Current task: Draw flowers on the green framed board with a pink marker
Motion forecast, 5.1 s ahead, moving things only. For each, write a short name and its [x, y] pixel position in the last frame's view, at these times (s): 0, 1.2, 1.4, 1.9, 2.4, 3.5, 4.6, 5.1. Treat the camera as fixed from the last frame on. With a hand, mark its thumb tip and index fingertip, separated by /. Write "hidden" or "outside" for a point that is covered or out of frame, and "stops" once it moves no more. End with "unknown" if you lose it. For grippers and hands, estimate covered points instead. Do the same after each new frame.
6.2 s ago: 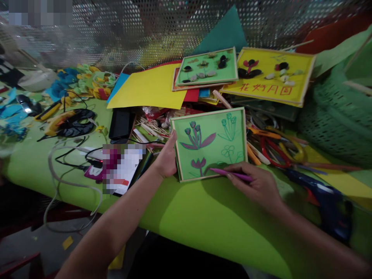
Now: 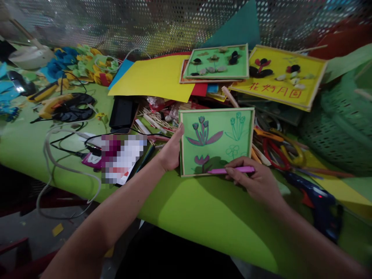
pink marker: [231, 170] [236, 166] [237, 165] [237, 165] [238, 164] [237, 164] [238, 165] [245, 164]
right hand: [225, 168]/[227, 171] [231, 162]/[231, 165] [232, 162]/[232, 164] [232, 161]/[232, 163] [233, 160]/[234, 163] [232, 161]/[233, 164] [235, 161]/[235, 163] [245, 166]/[246, 161]

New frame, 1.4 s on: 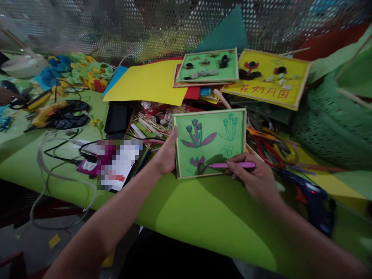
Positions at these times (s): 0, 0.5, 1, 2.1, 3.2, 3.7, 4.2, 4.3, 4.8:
pink marker: [231, 165] [232, 165] [232, 164] [231, 165] [233, 165] [239, 164] [218, 174] [215, 175] [213, 173]
right hand: [226, 163]/[227, 164] [226, 162]/[227, 163] [227, 161]/[229, 163] [227, 162]/[227, 164] [229, 162]/[229, 163] [238, 166]/[240, 161] [215, 176]/[213, 171] [212, 176]/[211, 172] [209, 173]/[209, 170]

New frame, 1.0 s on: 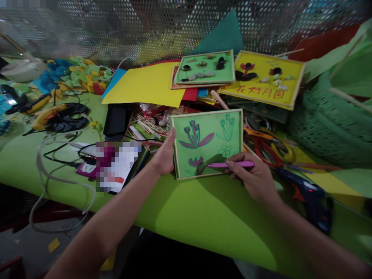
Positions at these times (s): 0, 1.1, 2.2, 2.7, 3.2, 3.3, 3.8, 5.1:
pink marker: [230, 164] [229, 165] [231, 165] [237, 164] [216, 174] [214, 175] [212, 173] [213, 172]
left hand: [174, 127]/[191, 125] [174, 127]/[192, 126] [174, 127]/[192, 126] [175, 128]/[197, 130] [179, 131]/[195, 128] [180, 130]/[193, 128] [179, 127]/[190, 127] unknown
right hand: [225, 161]/[227, 164] [225, 162]/[226, 164] [227, 162]/[228, 163] [236, 166]/[237, 161] [213, 176]/[212, 171] [211, 177]/[210, 172] [208, 174]/[207, 171] [210, 173]/[208, 171]

